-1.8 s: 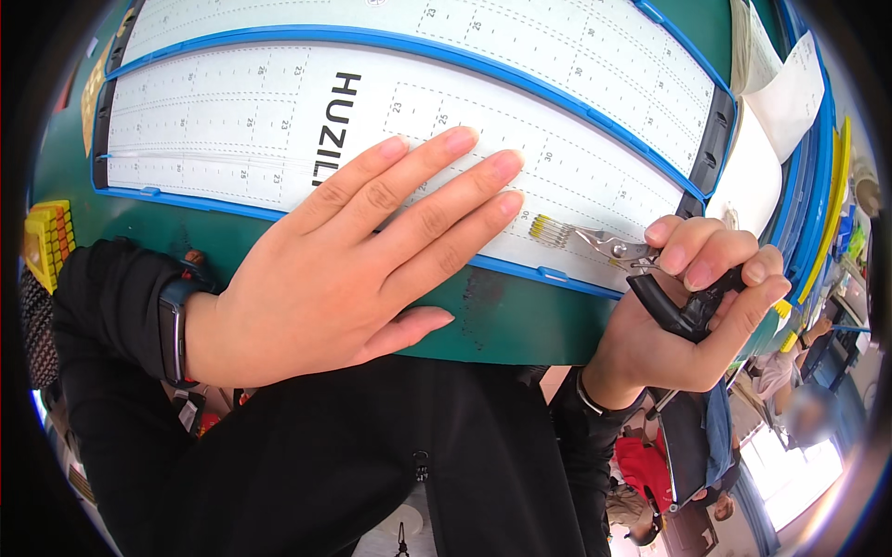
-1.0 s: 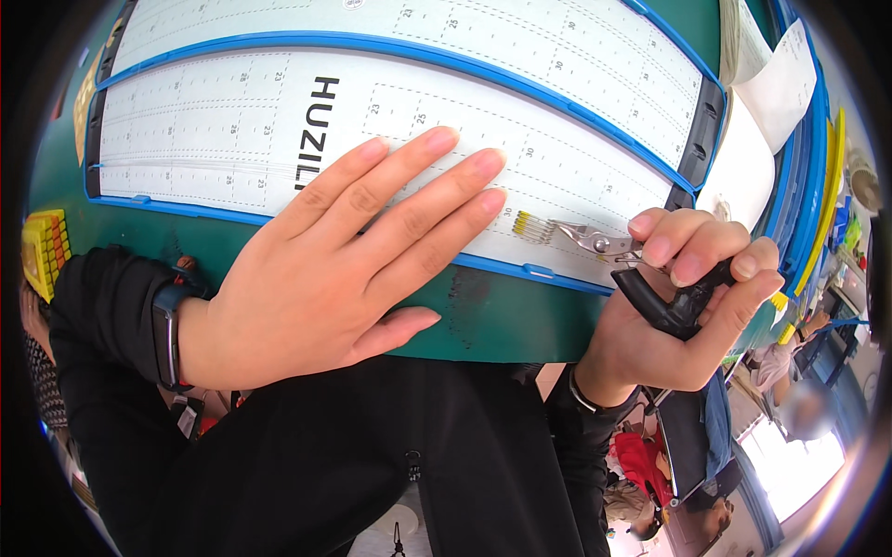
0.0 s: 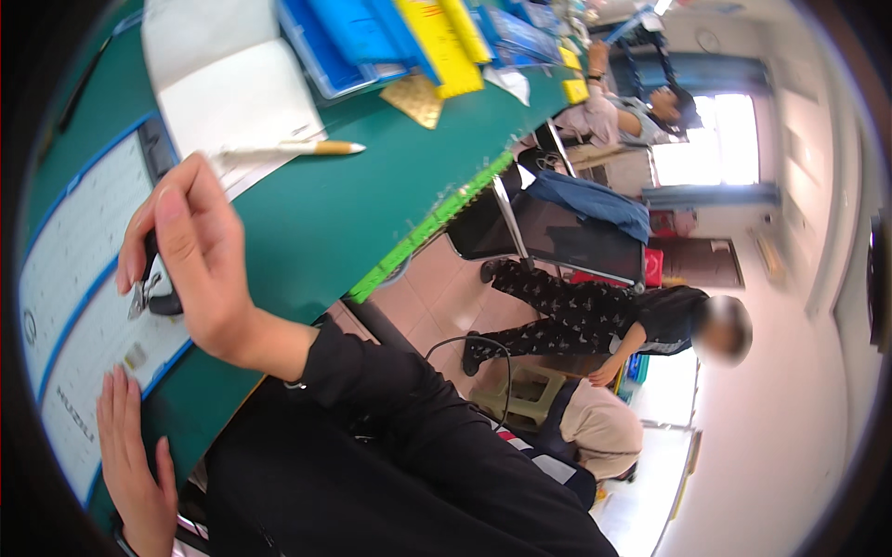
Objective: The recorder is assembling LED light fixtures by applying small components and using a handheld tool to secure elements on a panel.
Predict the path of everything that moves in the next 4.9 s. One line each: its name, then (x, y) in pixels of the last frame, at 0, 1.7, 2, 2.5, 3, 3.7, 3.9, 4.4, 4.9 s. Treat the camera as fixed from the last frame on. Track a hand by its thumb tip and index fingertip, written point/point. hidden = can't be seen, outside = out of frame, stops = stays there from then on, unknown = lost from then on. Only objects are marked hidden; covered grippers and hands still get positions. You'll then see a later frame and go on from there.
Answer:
black-handled cutting pliers: (156, 285) hidden (226, 278) (231, 302) (241, 312) (238, 313) stops
small fishing hook on clear line: hidden (145, 370) (148, 379) (168, 361) (179, 362) (177, 364) (177, 361) (173, 364) hidden
left hand: (146, 446)/(126, 385) (165, 473)/(121, 431) (193, 463)/(137, 397) (177, 453)/(137, 391) (175, 456)/(140, 395) unknown
right hand: (168, 193)/(154, 219) (149, 353)/(135, 359) (122, 349)/(128, 334) (219, 222)/(177, 273) (233, 218)/(203, 271) (228, 227)/(203, 277) (227, 221)/(201, 274) (220, 227)/(193, 282) (241, 224)/(200, 279)

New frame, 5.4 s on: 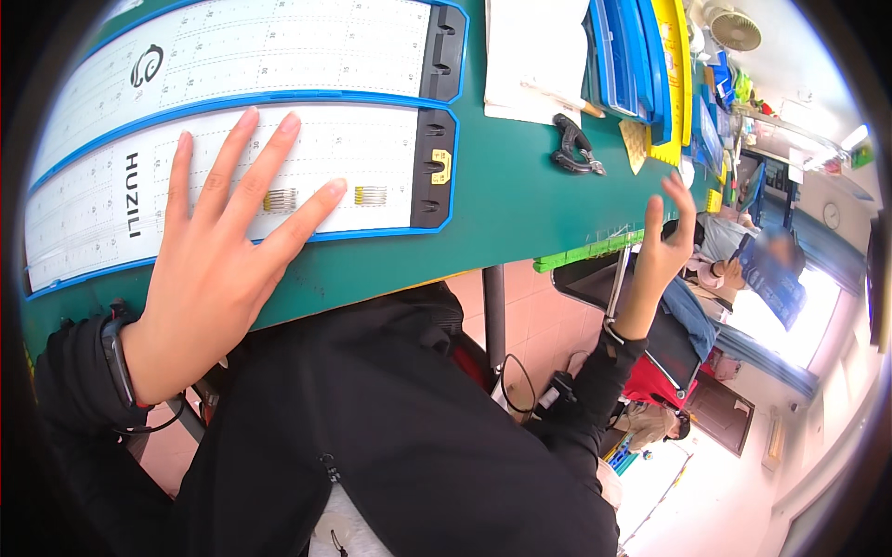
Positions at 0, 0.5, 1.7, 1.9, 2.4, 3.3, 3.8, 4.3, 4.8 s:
right hand: (637, 196)/(652, 183) (588, 256)/(598, 255) unknown

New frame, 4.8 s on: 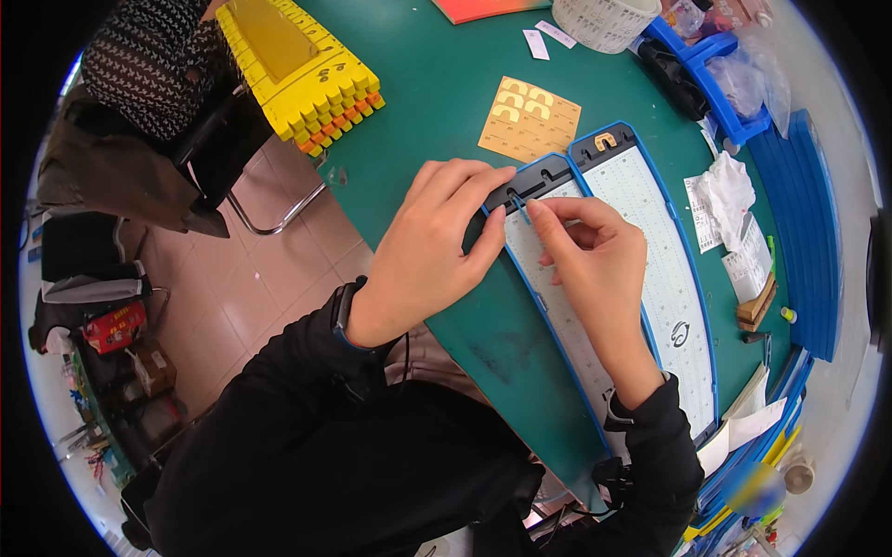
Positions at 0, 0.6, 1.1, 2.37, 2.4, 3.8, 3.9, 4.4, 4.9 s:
black-handled cutting pliers: (662, 501) (662, 501) (662, 501) (662, 501) (662, 501) (651, 479) stops
left hand: (497, 214)/(508, 174) (492, 234)/(522, 221) (503, 252)/(540, 233) (549, 472)/(628, 428) (549, 472)/(627, 428) (540, 478)/(619, 430) (539, 475)/(616, 427) (549, 477)/(615, 428) (547, 476)/(613, 428)
right hand: (537, 215)/(539, 216) (631, 337)/(640, 310) (712, 309)/(716, 302) (628, 521)/(669, 498) (629, 519)/(670, 497) (701, 494)/(686, 484) stops

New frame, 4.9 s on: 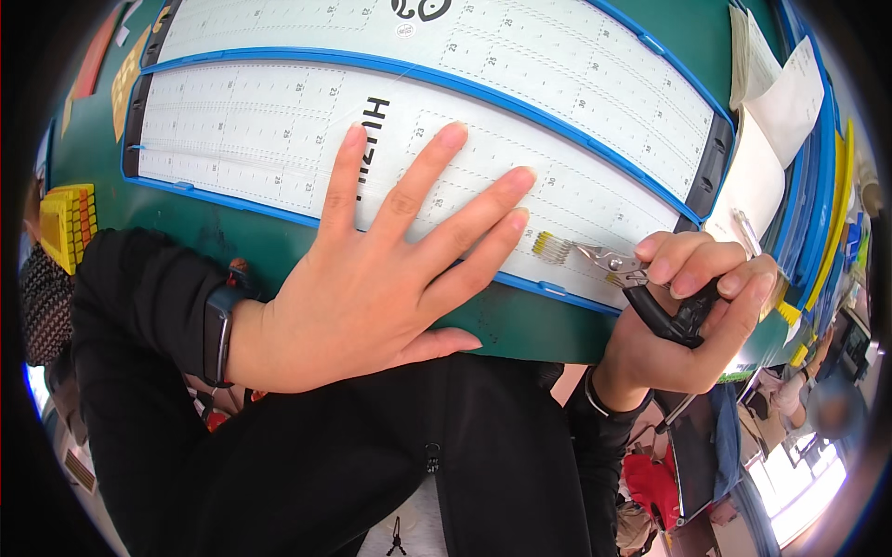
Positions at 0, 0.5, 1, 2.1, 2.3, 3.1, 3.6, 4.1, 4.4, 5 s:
black-handled cutting pliers: (648, 284) hidden hidden hidden (748, 347) (682, 294) (682, 305) (678, 303) (678, 302) (697, 311)
small fishing hook on clear line: outside outside outside (610, 240) (608, 240) (608, 248) (610, 262) (607, 259) (606, 258) hidden
left hand: (459, 348)/(505, 222) (465, 346)/(510, 222) (459, 296)/(502, 219) (499, 333)/(593, 241) (499, 333)/(593, 239) (487, 295)/(580, 237) (482, 268)/(559, 235) (482, 266)/(561, 236) (483, 266)/(569, 239) (488, 279)/(568, 246)

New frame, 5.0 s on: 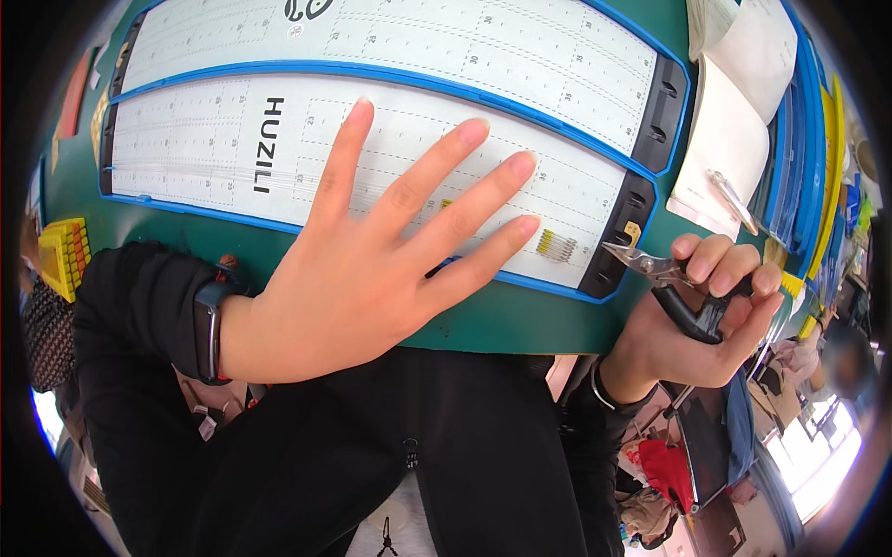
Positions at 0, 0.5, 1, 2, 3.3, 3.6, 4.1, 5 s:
black-handled cutting pliers: (675, 285) (657, 289) (644, 293) (642, 291) (649, 298) (644, 295) (644, 296) (634, 294)
left hand: (437, 270)/(514, 227) (448, 327)/(519, 266) (439, 309)/(519, 242) (415, 258)/(508, 232) (426, 261)/(513, 236) unknown
right hand: (780, 306)/(759, 286) (762, 322)/(733, 306) (758, 317)/(724, 307) (758, 308)/(720, 308) (760, 322)/(723, 315) (757, 319)/(722, 313) stops

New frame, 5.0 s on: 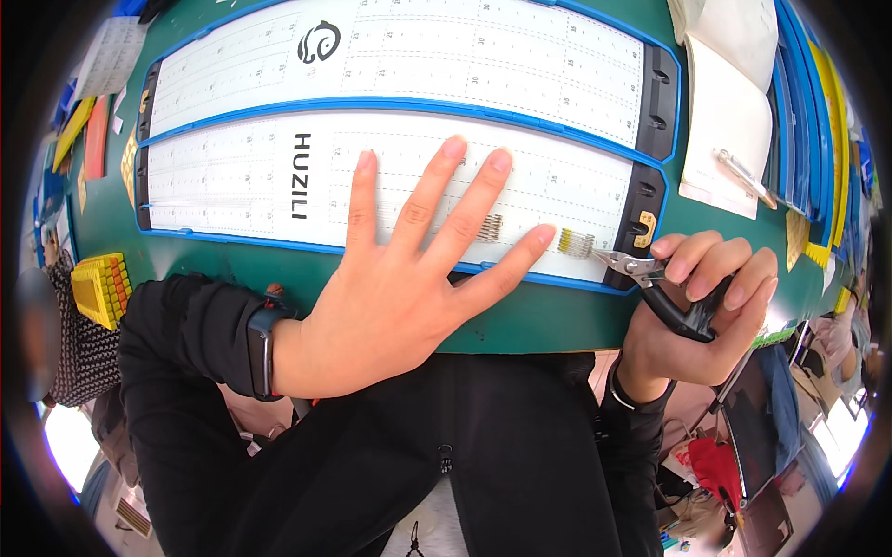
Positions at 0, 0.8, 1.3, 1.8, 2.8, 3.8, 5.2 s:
black-handled cutting pliers: (663, 285) (616, 284) (677, 300) (648, 279) hidden (744, 240) hidden
left hand: (457, 271)/(533, 232) (440, 270)/(525, 230) (435, 273)/(517, 224) (414, 310)/(441, 209) (422, 313)/(452, 241) (408, 293)/(426, 230) (230, 307)/(267, 306)
right hand: (777, 288)/(739, 292) (753, 297)/(702, 300) (784, 318)/(748, 314) (770, 306)/(738, 277) (752, 266)/(776, 240) (743, 351)/(746, 354) (295, 338)/(223, 301)

